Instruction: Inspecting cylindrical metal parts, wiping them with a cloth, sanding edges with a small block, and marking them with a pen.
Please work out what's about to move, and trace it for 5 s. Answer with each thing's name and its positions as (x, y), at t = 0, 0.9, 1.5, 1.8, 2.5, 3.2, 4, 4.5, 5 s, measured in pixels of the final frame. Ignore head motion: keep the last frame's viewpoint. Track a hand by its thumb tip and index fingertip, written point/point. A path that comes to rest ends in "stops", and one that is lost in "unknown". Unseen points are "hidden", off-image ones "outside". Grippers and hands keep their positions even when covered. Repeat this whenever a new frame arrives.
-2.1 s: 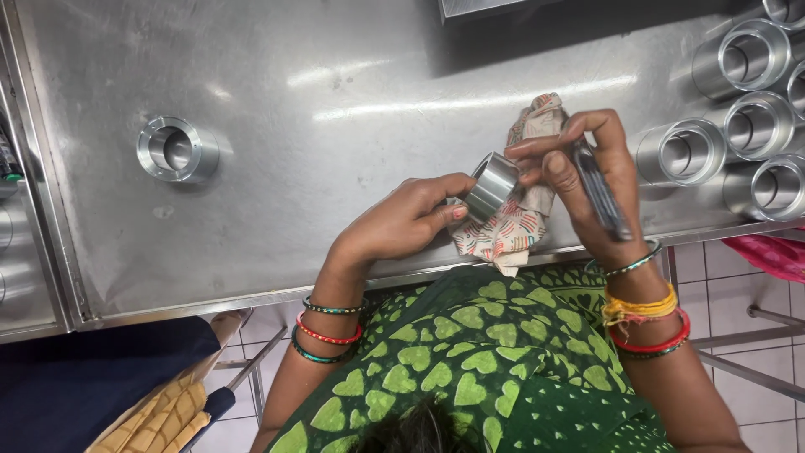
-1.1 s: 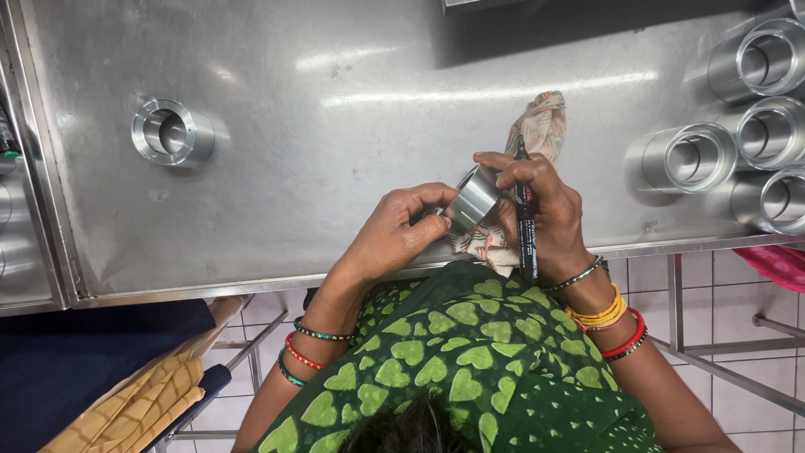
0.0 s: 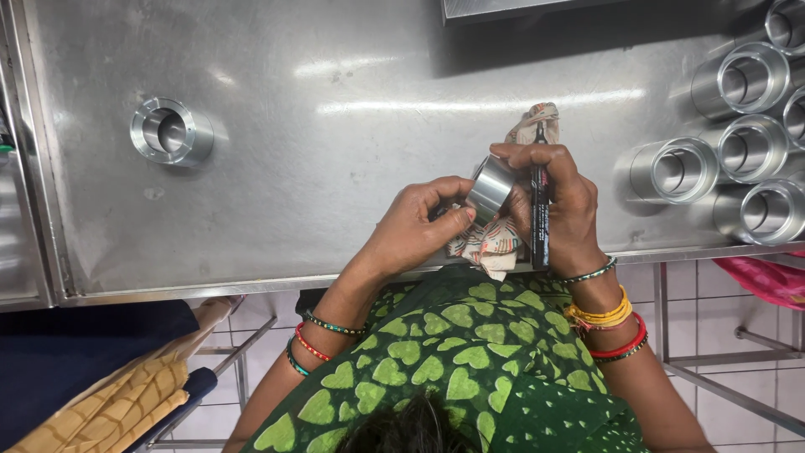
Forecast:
black marker pen: (540, 201) (521, 229) (617, 170) (660, 180) (738, 216) (562, 210) (520, 190) (547, 187) (548, 198)
patterned cloth rag: (506, 220) (506, 220) (506, 220) (506, 220) (506, 220) (518, 215) (487, 186) (487, 208) (492, 210)
cylindrical steel ring: (491, 187) (474, 173) (477, 180) (534, 77) outside stops
cylindrical steel ring: hidden outside outside outside outside (519, 129) (475, 189) (492, 195) (490, 200)
left hand: (470, 215)/(487, 201) (473, 213)/(477, 187) (479, 214)/(471, 184) (524, 133)/(520, 87) outside (531, 173)/(523, 145) (476, 229)/(474, 204) (478, 241)/(482, 204) (479, 248)/(482, 221)
right hand: (503, 183)/(520, 159) (458, 210)/(476, 194) (542, 150)/(555, 135) (589, 151)/(604, 135) (674, 179)/(686, 166) (529, 199)/(558, 157) (492, 184)/(500, 147) (483, 178)/(506, 149) (487, 187)/(511, 154)

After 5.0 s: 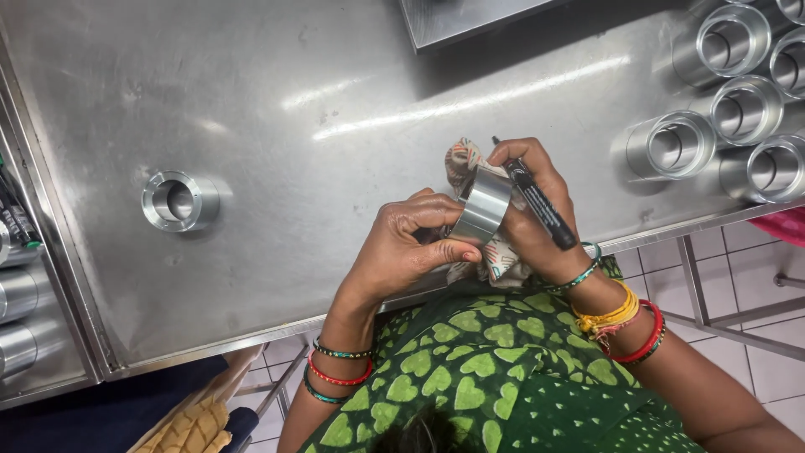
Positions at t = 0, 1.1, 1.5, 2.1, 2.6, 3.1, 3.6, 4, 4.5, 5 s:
black marker pen: (537, 199) (548, 198) (530, 208) (538, 200) (585, 232) (554, 226) (573, 201) (562, 215) outside outside
patterned cloth rag: (484, 220) (497, 223) (499, 217) (498, 226) (495, 194) stops
cylindrical steel ring: (483, 208) (495, 207) (489, 210) (494, 207) (480, 207) (469, 210) (471, 217) (466, 248) outside outside
left hand: (477, 260)/(477, 232) (482, 260)/(484, 233) (487, 259)/(485, 229) (495, 254)/(491, 228) (488, 249)/(479, 225) (490, 250)/(477, 231) (479, 257)/(470, 230) (451, 274)/(466, 248) (417, 48)/(426, 40) (421, 50)/(431, 44)
right hand: (476, 197)/(493, 163) (488, 196)/(503, 164) (507, 198)/(504, 166) (491, 197)/(502, 165) (498, 226)/(489, 202) (484, 225)/(491, 208) (519, 178)/(502, 163) (506, 255)/(503, 215) outside outside

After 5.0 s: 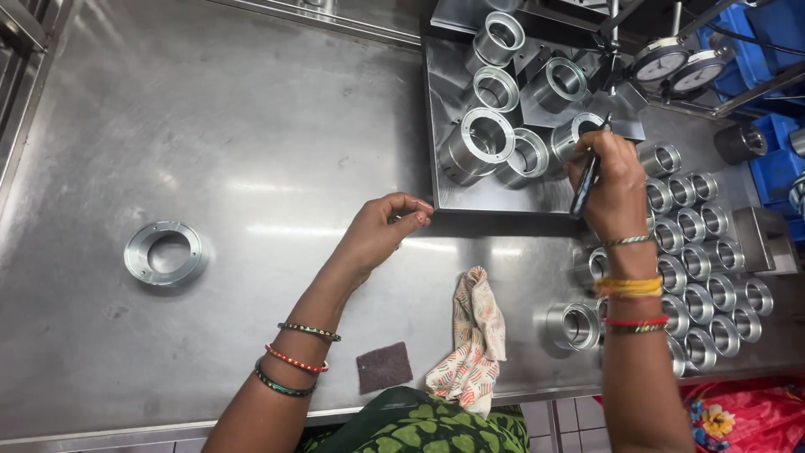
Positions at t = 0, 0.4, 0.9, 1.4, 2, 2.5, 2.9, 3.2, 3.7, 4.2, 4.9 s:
black marker pen: (587, 176) (521, 209) (581, 278) (558, 300) (535, 294) (537, 342) (516, 305) (521, 306) (522, 303) (496, 310) (541, 206)
patterned cloth rag: (472, 346) (472, 346) (472, 346) (472, 346) (472, 346) (508, 322) (483, 321) (477, 342) (471, 343) (463, 335) (461, 309)
cylindrical steel ring: (523, 156) (514, 163) (514, 257) (501, 275) (478, 264) (487, 268) (495, 284) (502, 289) (504, 289) (472, 271) (531, 165)
left hand: (425, 216)/(430, 215) (424, 222)/(428, 219) (470, 288)/(478, 254) (486, 307)/(490, 272) (480, 301)/(477, 281) (479, 307)/(476, 289) (477, 324)/(480, 303) (479, 334)/(484, 309) (484, 332)/(485, 314) (468, 290)/(460, 290) (415, 191)/(416, 193)
right hand: (569, 167)/(584, 147) (482, 216)/(511, 183) (546, 278)/(567, 241) (521, 295)/(529, 264) (500, 282)/(522, 263) (535, 282)/(558, 281) (494, 297)/(515, 279) (495, 293)/(518, 275) (495, 296)/(513, 273) (472, 299)/(506, 278) (514, 193)/(547, 171)

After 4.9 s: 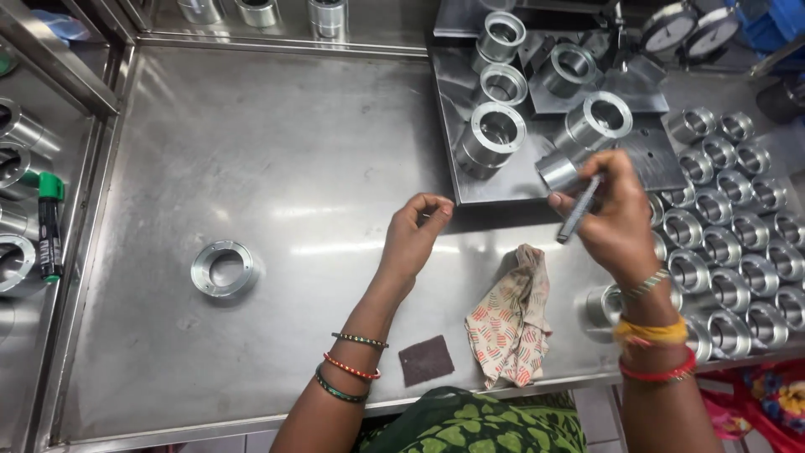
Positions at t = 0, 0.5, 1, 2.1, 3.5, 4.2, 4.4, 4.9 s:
black marker pen: (579, 209) (557, 188) (559, 283) (525, 314) (545, 317) (546, 317) (550, 320) (630, 327)
patterned cloth rag: (511, 321) (511, 321) (511, 321) (504, 346) (508, 357) (498, 369) (499, 368) (502, 359)
cylindrical steel ring: (501, 88) (501, 88) (487, 74) (445, 258) (505, 305) (503, 303) (506, 304) (499, 296)
left hand: (450, 208)/(451, 208) (433, 180)/(436, 166) (463, 90)/(491, 84) (450, 291)/(455, 267) (503, 346)/(504, 325) (503, 341)/(503, 315) (505, 343)/(505, 317) (501, 334)/(500, 317)
right hand: (548, 198)/(581, 172) (543, 166)/(565, 161) (542, 272)/(555, 262) (519, 308)/(526, 295) (515, 309)/(526, 285) (506, 303)/(505, 285) (511, 303)/(512, 287) (594, 292)/(598, 262)

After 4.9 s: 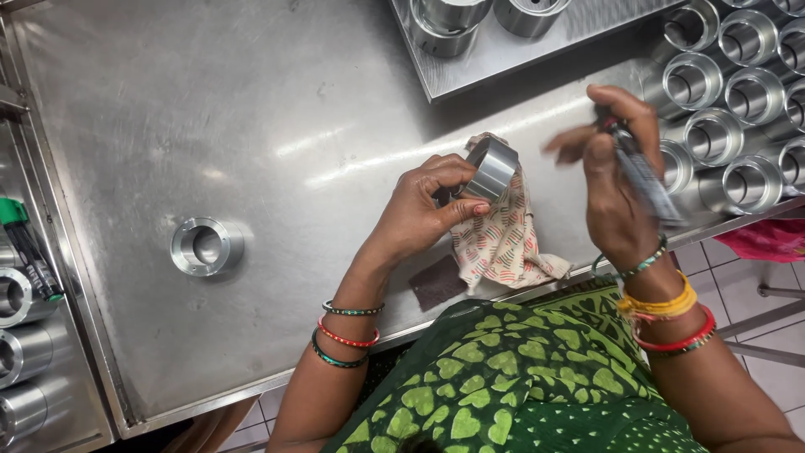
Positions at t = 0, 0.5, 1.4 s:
black marker pen: (639, 170) (570, 214) (548, 227)
right hand: (590, 137)/(592, 95) (501, 200)/(513, 181) (487, 217)/(496, 198)

